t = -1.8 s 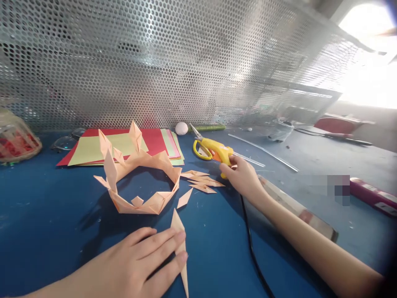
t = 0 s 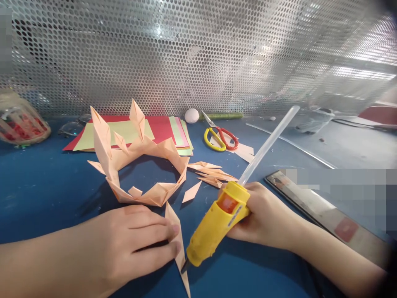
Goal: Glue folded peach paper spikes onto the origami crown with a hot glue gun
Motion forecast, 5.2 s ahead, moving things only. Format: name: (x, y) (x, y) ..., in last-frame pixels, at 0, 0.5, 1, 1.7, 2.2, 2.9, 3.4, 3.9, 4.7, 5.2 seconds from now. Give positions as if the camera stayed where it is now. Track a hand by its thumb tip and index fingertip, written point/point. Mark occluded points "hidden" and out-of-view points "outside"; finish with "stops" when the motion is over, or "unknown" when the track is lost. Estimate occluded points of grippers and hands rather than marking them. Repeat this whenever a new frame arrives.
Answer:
yellow hot glue gun: (220, 222) (222, 222) (227, 233) (227, 227) (229, 233) (230, 239) (227, 226) (229, 228) (232, 232) (234, 242)
right hand: (220, 218)/(226, 223) (220, 214)/(231, 221) (219, 223)/(232, 226) (218, 218)/(236, 222) (217, 222)/(233, 223) (218, 222)/(240, 227) (216, 218)/(235, 220) (218, 214)/(236, 222) (220, 219)/(239, 222) (223, 216)/(242, 227)

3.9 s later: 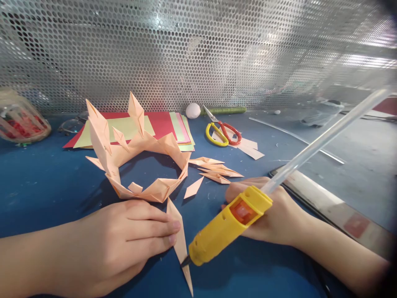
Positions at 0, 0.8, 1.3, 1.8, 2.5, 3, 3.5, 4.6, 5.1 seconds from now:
yellow hot glue gun: (232, 223) (235, 228) (237, 239) (233, 223) (235, 227) (236, 230) (238, 233) (234, 225) (233, 225)
left hand: (150, 246)/(179, 245) (150, 243)/(179, 244) (147, 245)/(181, 245) (151, 248)/(178, 246) (144, 240)/(179, 243) (143, 242)/(178, 245) (142, 242)/(177, 245) (147, 244)/(177, 247) (151, 247)/(178, 244)
right hand: (220, 210)/(239, 217) (223, 215)/(242, 217) (225, 211)/(245, 223) (220, 211)/(241, 214) (222, 213)/(237, 217) (223, 214)/(240, 218) stops

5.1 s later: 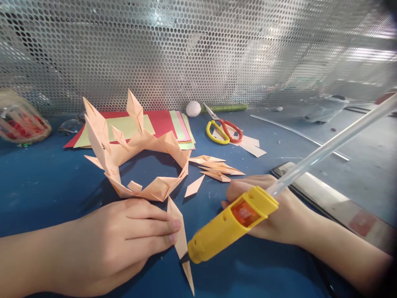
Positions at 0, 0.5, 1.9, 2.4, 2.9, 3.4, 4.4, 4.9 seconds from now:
yellow hot glue gun: (234, 223) (235, 224) (236, 197) (263, 132) (249, 140) (238, 149) (242, 147) (242, 147)
long folded peach paper spike: (181, 241) (181, 241) (181, 241) (180, 241) (180, 242) (191, 232) (189, 230) (185, 230)
left hand: (151, 246)/(178, 243) (147, 244)/(178, 245) (146, 244)/(181, 245) (150, 265)/(183, 242) (143, 251)/(175, 252) (151, 254)/(185, 240) (156, 253)/(191, 236) (142, 220)/(158, 207)
right hand: (224, 205)/(243, 215) (223, 209)/(238, 213) (234, 199)/(238, 201) (241, 146)/(258, 157) (241, 153)/(244, 153) (236, 157)/(249, 159) (194, 228)/(182, 217) (192, 236)/(174, 213)

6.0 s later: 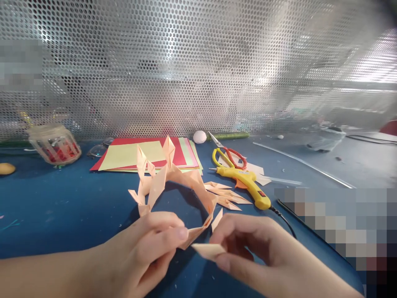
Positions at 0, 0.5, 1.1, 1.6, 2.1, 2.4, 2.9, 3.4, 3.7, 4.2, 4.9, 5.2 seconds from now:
long folded peach paper spike: (211, 251) (222, 194) (199, 214) (198, 219) (197, 220) (198, 224) (199, 225) (196, 227) (196, 231) (199, 233) (197, 237) (200, 230)
peach origami crown: (175, 203) (175, 202) (176, 207) (175, 207) (181, 208) (182, 209) stops
left hand: (154, 240)/(185, 233) (157, 249)/(184, 257) (175, 252)/(186, 214) (191, 246)/(197, 239) (181, 241)/(187, 248) (182, 242)/(186, 254) (183, 244)/(185, 249) (190, 247)/(183, 251) (189, 245)/(186, 248) (187, 253)/(186, 254) (186, 252)/(187, 256) (182, 251)/(189, 244)
right hand: (215, 255)/(212, 254) (216, 200)/(219, 205) (195, 215)/(198, 218) (196, 220)/(197, 226) (196, 227)/(202, 226) (196, 245)/(199, 244) (197, 244)/(197, 245) (199, 246)/(201, 252) (199, 247)/(198, 254) (200, 251)/(195, 257) (202, 249)/(197, 259) (201, 242)/(197, 251)

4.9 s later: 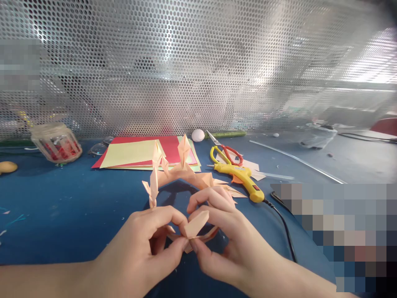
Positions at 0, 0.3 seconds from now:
left hand: (186, 238)/(186, 243) (182, 237)/(188, 232)

